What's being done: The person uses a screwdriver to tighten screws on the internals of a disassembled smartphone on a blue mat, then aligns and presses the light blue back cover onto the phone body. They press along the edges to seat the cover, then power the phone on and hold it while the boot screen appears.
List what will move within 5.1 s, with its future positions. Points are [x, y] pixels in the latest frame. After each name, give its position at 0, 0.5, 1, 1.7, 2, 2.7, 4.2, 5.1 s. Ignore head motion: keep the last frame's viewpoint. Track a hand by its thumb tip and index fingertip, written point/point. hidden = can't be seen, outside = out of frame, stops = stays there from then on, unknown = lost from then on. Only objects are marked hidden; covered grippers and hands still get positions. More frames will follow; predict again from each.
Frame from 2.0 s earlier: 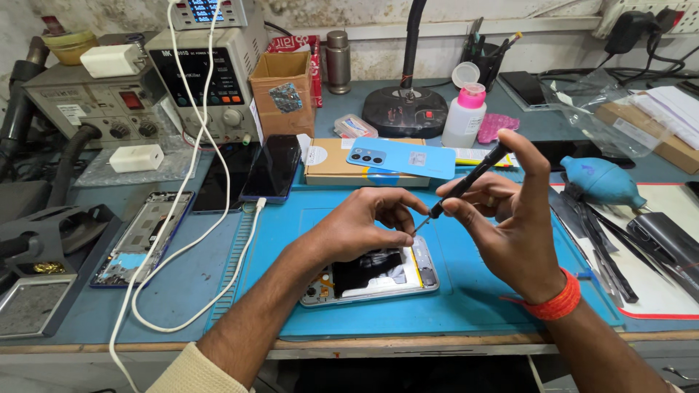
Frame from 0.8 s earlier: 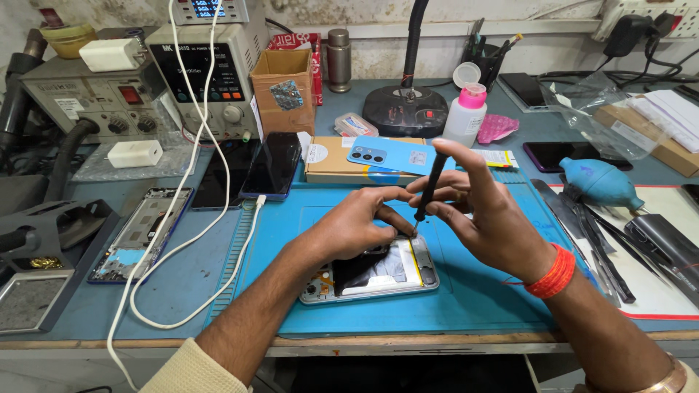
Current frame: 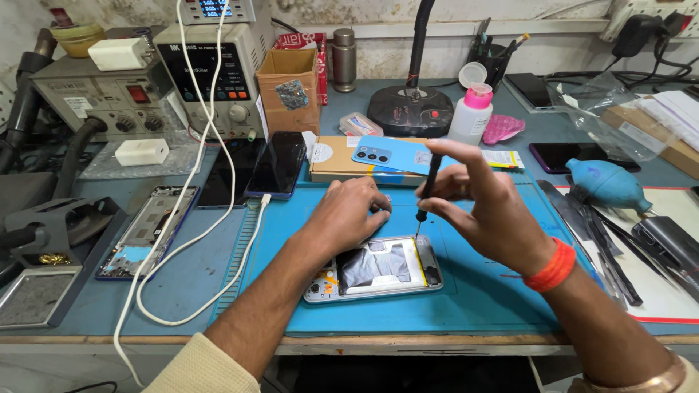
black precision screwdriver: [428, 189] [424, 190] [434, 185] [428, 190] [430, 188] [447, 172] [445, 185] [442, 187]
left hand: [385, 218]/[387, 212] [388, 215]/[383, 211] [388, 204]/[383, 202] [395, 212]/[403, 190] [407, 221]/[418, 188] [410, 232]/[424, 195] [406, 237]/[432, 194] [410, 238]/[432, 197]
right hand: [422, 203]/[430, 142] [426, 209]/[423, 146] [426, 199]/[443, 134] [420, 202]/[431, 143] [420, 202]/[436, 138] [435, 184]/[470, 118] [443, 199]/[454, 137] [440, 204]/[449, 140]

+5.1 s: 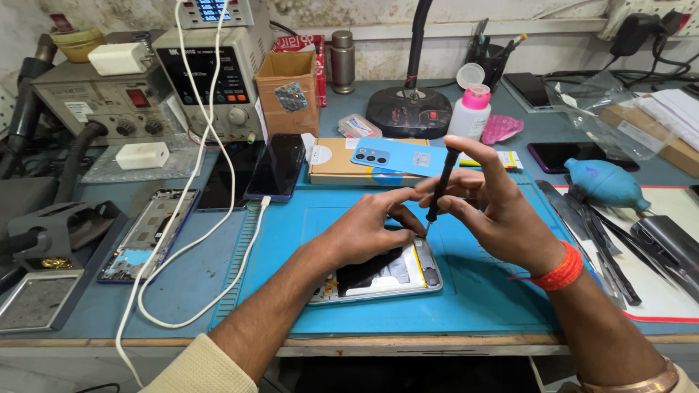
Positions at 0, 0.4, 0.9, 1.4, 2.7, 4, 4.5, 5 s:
right hand: [439, 205]/[447, 141] [441, 208]/[446, 147] [441, 204]/[461, 137] [441, 207]/[450, 144] [430, 207]/[452, 141] [429, 210]/[444, 144] stops

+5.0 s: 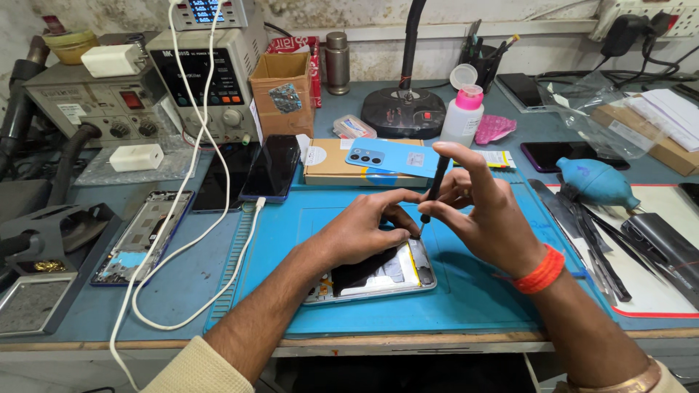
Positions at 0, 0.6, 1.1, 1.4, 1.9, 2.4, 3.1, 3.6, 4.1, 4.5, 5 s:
black precision screwdriver: [433, 192] [439, 198] [434, 202] [434, 201] [436, 202] [426, 204] [444, 196] [445, 193] [444, 194] [451, 189] [455, 191]
left hand: [406, 238]/[425, 201] [401, 238]/[420, 204] [405, 242]/[414, 229] [408, 246]/[415, 237] [407, 246]/[415, 236] [408, 247]/[413, 235] [409, 246]/[415, 236] [406, 247]/[415, 238] [407, 246]/[416, 237] [411, 248]/[416, 235] [418, 253]/[425, 221]
right hand: [423, 211]/[439, 144] [436, 215]/[455, 145] [435, 219]/[442, 152] [435, 219]/[444, 154] [435, 219]/[446, 154] [422, 224]/[431, 155] [433, 208]/[458, 142] [435, 202]/[460, 141] [434, 204]/[459, 142] [441, 197]/[470, 135] [445, 198]/[474, 134]

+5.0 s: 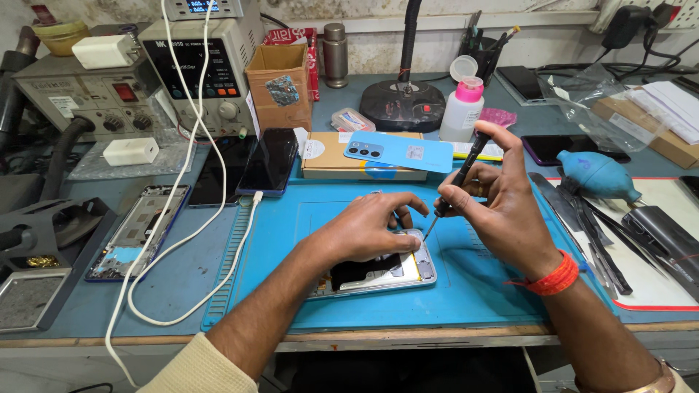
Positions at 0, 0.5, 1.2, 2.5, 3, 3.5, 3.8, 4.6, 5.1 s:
black precision screwdriver: [454, 184] [450, 193] [433, 203] [428, 201] [457, 213] [447, 232] [443, 234] [499, 196] [477, 199]
opened smartphone body with exposed internals: [367, 265] [367, 265] [367, 265] [367, 265] [362, 263] [364, 263] [363, 263] [366, 264] [383, 250]
left hand: [417, 248]/[424, 215] [415, 248]/[424, 212] [414, 248]/[420, 217] [413, 247]/[415, 219] [358, 302]/[357, 232] [341, 308]/[333, 236] [340, 306]/[330, 227] [346, 307]/[319, 211] [359, 294]/[341, 190]
right hand: [444, 192]/[474, 127] [439, 208]/[464, 137] [430, 221]/[439, 157] [422, 223]/[426, 152] [445, 235]/[480, 160] [445, 255]/[460, 184] [431, 257]/[451, 187] [487, 206]/[496, 144] [446, 225]/[441, 187]

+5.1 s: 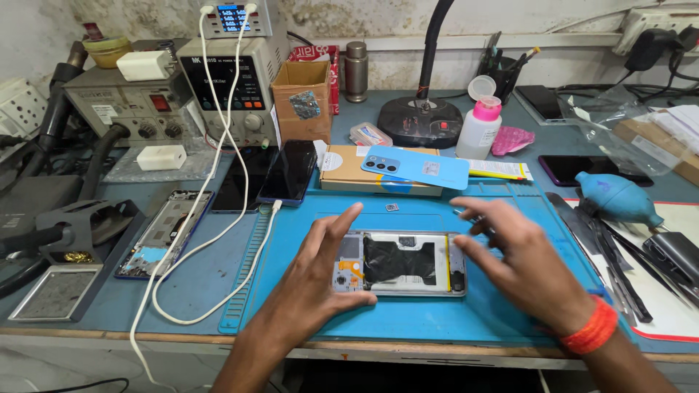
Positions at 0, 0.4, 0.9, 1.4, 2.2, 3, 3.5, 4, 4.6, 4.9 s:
black precision screwdriver: [492, 217] [473, 219] [473, 219] hidden hidden hidden hidden hidden hidden hidden
opened smartphone body with exposed internals: [395, 263] [397, 268] [397, 273] [374, 262] [353, 228] [354, 231] [357, 230] stops
small SIM card tray: [392, 207] [392, 207] [392, 207] [392, 207] hidden [410, 201] hidden hidden hidden hidden
left hand: [371, 306]/[357, 201] [368, 258]/[345, 198] [378, 245]/[378, 246] [412, 303]/[420, 209] [382, 272]/[389, 186] [389, 273]/[394, 190] [392, 272]/[398, 187] [396, 275]/[401, 188] stops
right hand: [460, 242]/[456, 203] [437, 252]/[429, 242] [437, 250]/[428, 249] [423, 235]/[407, 232] [405, 205]/[406, 199] [422, 202]/[417, 204] [423, 199]/[409, 193] [424, 206]/[404, 198] [424, 210]/[421, 209] [422, 213]/[409, 205]

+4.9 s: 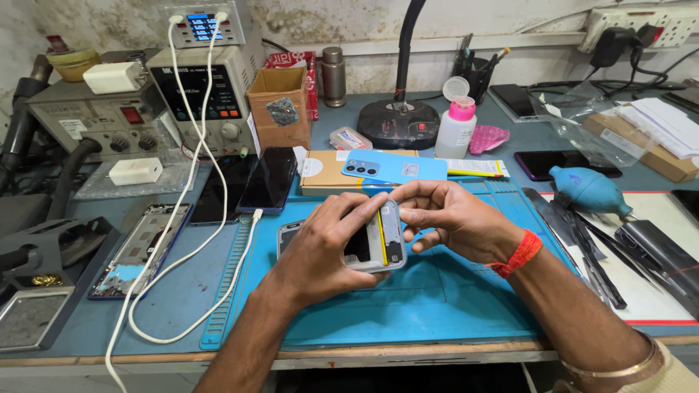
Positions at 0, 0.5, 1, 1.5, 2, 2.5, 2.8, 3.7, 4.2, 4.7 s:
opened smartphone body with exposed internals: [344, 239] [346, 241] [352, 240] [354, 241] [353, 237] [353, 237] [354, 235] [369, 161] [333, 191] [345, 198]
left hand: [378, 278]/[385, 193] [381, 281]/[389, 195] [386, 279]/[388, 193] [388, 280]/[393, 195] [370, 265]/[371, 202] [375, 247]/[367, 196] [376, 248]/[367, 196] [322, 173]/[317, 161] [297, 152]/[341, 151] [318, 154]/[356, 152]
right hand: [405, 214]/[392, 207] [408, 214]/[395, 207] [411, 214]/[384, 199] [412, 211]/[388, 203] [404, 223]/[390, 204] [405, 224]/[394, 208] [399, 228]/[391, 206] [428, 169]/[436, 160] [408, 200]/[405, 154] [406, 191]/[404, 156]

